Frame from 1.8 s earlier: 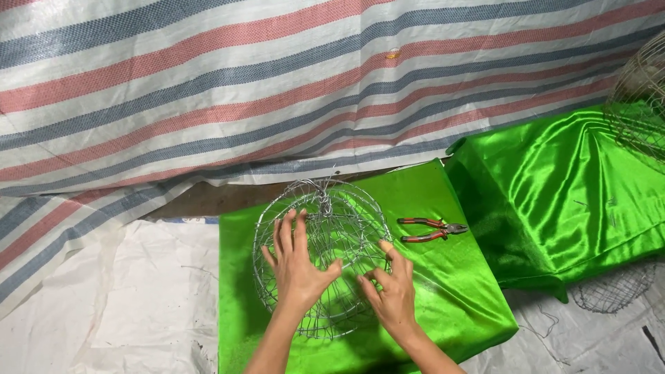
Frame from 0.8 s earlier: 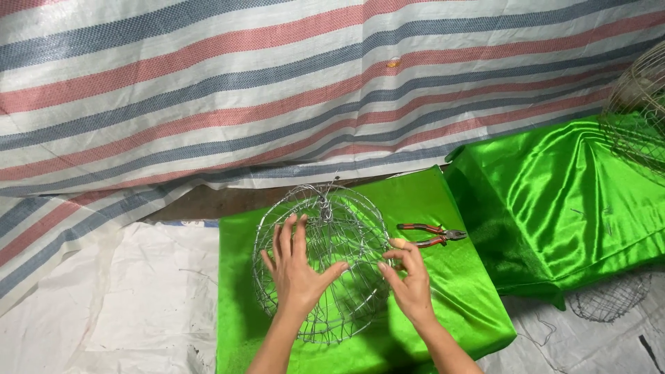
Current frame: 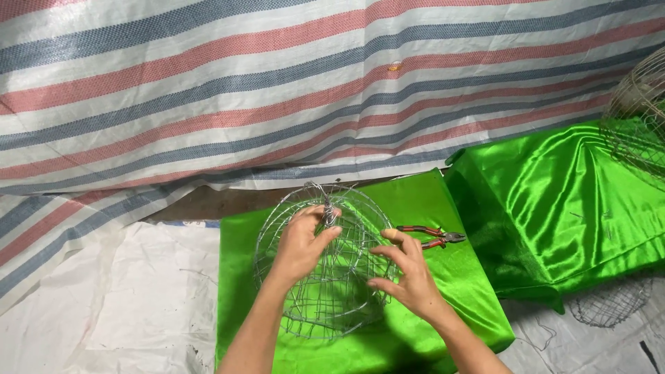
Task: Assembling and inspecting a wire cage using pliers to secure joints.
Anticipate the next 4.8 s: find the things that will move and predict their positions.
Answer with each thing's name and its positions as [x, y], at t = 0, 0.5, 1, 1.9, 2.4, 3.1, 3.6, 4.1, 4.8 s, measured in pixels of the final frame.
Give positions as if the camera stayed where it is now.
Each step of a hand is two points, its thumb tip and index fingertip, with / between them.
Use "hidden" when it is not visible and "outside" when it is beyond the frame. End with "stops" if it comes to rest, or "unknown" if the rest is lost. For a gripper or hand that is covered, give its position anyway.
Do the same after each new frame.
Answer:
silver wire cage with hook: [325, 262] [324, 262] [323, 261] [322, 263] [321, 264] [322, 262] [306, 260] [302, 256] [302, 255]
left hand: [337, 227]/[339, 215] [340, 230]/[340, 214] [338, 227]/[339, 210] [338, 224]/[336, 214] [334, 223]/[331, 213] [335, 224]/[336, 209] [293, 222]/[308, 209] [317, 248]/[281, 199] [314, 243]/[284, 200]
right hand: [368, 283]/[372, 251] [347, 281]/[359, 254] [348, 292]/[356, 270] [351, 287]/[353, 268] [368, 287]/[374, 276] [356, 292]/[343, 306] [366, 325]/[359, 314] [349, 292]/[359, 270] [339, 308]/[358, 265]

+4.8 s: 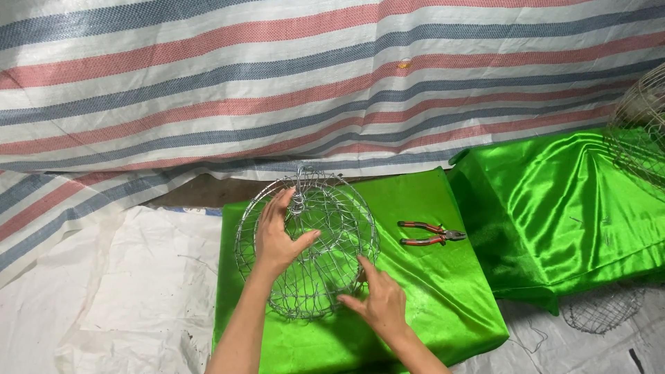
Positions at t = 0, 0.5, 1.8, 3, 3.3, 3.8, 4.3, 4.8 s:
left hand: [319, 232]/[292, 189] [320, 232]/[291, 186] [372, 344]/[335, 296] [333, 352]/[301, 311] [333, 347]/[299, 310] [337, 346]/[299, 308] [311, 339]/[283, 309] [266, 325]/[257, 307]
right hand: [341, 298]/[361, 257] [342, 298]/[359, 258] [356, 290]/[352, 300] [360, 297]/[356, 292] [365, 289]/[360, 295] [356, 296]/[348, 296] [351, 297]/[344, 296] [352, 311]/[346, 307]

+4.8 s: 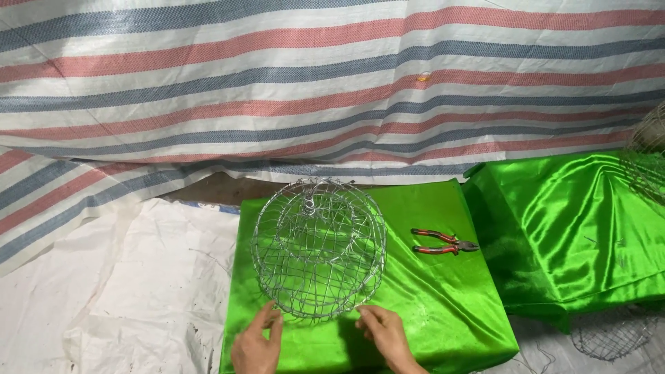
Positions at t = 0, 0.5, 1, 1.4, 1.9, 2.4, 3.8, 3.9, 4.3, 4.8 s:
left hand: [280, 318]/[272, 301] [332, 223]/[295, 190] [330, 225]/[300, 196] [329, 224]/[301, 196] [329, 223]/[300, 196] [332, 210]/[321, 180] [325, 230]/[328, 211] [324, 230]/[327, 213] [323, 228]/[324, 217] [323, 226]/[322, 220]
right hand: [363, 313]/[357, 308] [358, 279]/[365, 267] [354, 278]/[364, 258] [325, 264]/[335, 238] [348, 261]/[349, 242] [338, 278]/[332, 270] [335, 249]/[339, 262] [334, 249]/[339, 263] [333, 246]/[339, 263] [321, 255]/[331, 259]

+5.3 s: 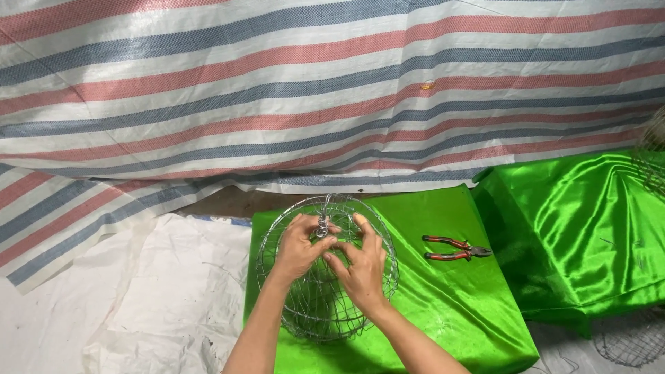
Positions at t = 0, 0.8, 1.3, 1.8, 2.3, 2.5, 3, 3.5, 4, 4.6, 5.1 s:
silver wire cage with hook: [326, 267] [337, 273] [335, 271] [337, 273] [330, 272] [336, 273] [334, 273] [333, 273] [333, 273] [336, 271] [336, 276]
left hand: [336, 238]/[333, 229] [348, 230]/[343, 218] [354, 246]/[353, 222] [358, 230]/[353, 216] [364, 216]/[341, 221] [360, 228]/[345, 222] [347, 228]/[347, 224] [349, 231]/[350, 221] [348, 233]/[350, 225] [354, 236]/[350, 219] [352, 221]/[352, 224]
right hand: [324, 254]/[333, 246] [348, 264]/[358, 250] [343, 262]/[359, 256] [344, 258]/[359, 257] [367, 262]/[371, 254] [353, 267]/[357, 257] [359, 257]/[361, 247] [360, 254]/[357, 246] [369, 260]/[365, 251] [344, 277]/[348, 258] [366, 267]/[367, 254]

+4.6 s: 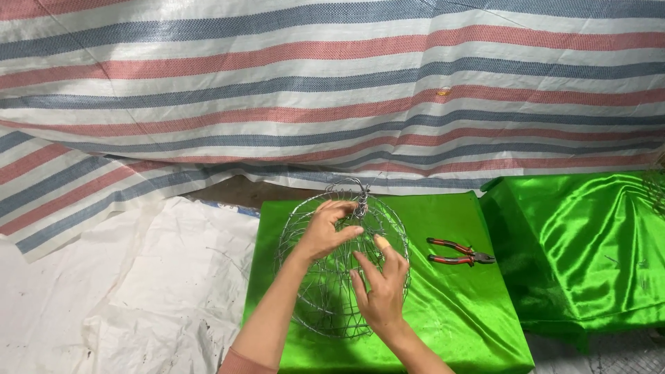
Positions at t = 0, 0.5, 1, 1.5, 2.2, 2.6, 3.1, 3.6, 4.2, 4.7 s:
left hand: [364, 229]/[360, 213] [364, 214]/[363, 218] [354, 222]/[358, 203] [354, 218]/[354, 187] [357, 213]/[358, 198] [342, 234]/[346, 219] [351, 216]/[350, 217] [338, 213]/[344, 209] [344, 224]/[337, 209] [360, 270]/[322, 228]
right hand: [350, 268]/[356, 250] [373, 260]/[375, 248] [366, 246]/[369, 243] [360, 243]/[363, 236] [361, 243]/[359, 227] [364, 245]/[361, 236] [358, 247]/[358, 240] [345, 251]/[359, 243] [362, 216]/[368, 193] [346, 243]/[361, 202]

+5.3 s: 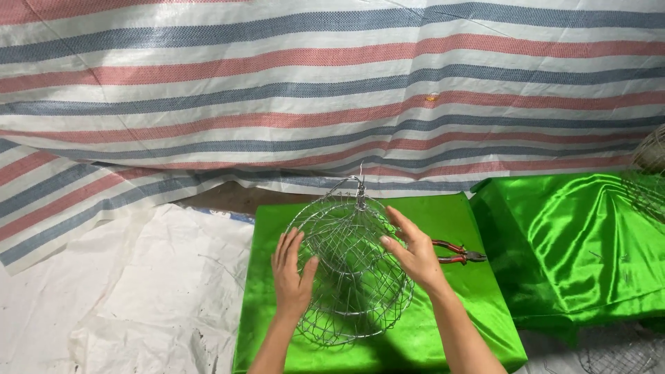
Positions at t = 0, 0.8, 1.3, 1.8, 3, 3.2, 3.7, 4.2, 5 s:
left hand: [316, 258]/[302, 234] [313, 269]/[298, 249] [310, 276]/[298, 258] [317, 272]/[306, 255] [341, 227]/[341, 227] [340, 229]/[341, 227] [345, 230]/[345, 228] [342, 218]/[337, 215] [330, 224]/[321, 214]
right hand: [383, 239]/[389, 207] [381, 262]/[380, 247] [379, 269]/[378, 254] [371, 269]/[371, 252] [366, 269]/[362, 253] [367, 268]/[362, 252] [367, 269]/[363, 252] [367, 269]/[360, 254] [371, 210]/[359, 194]

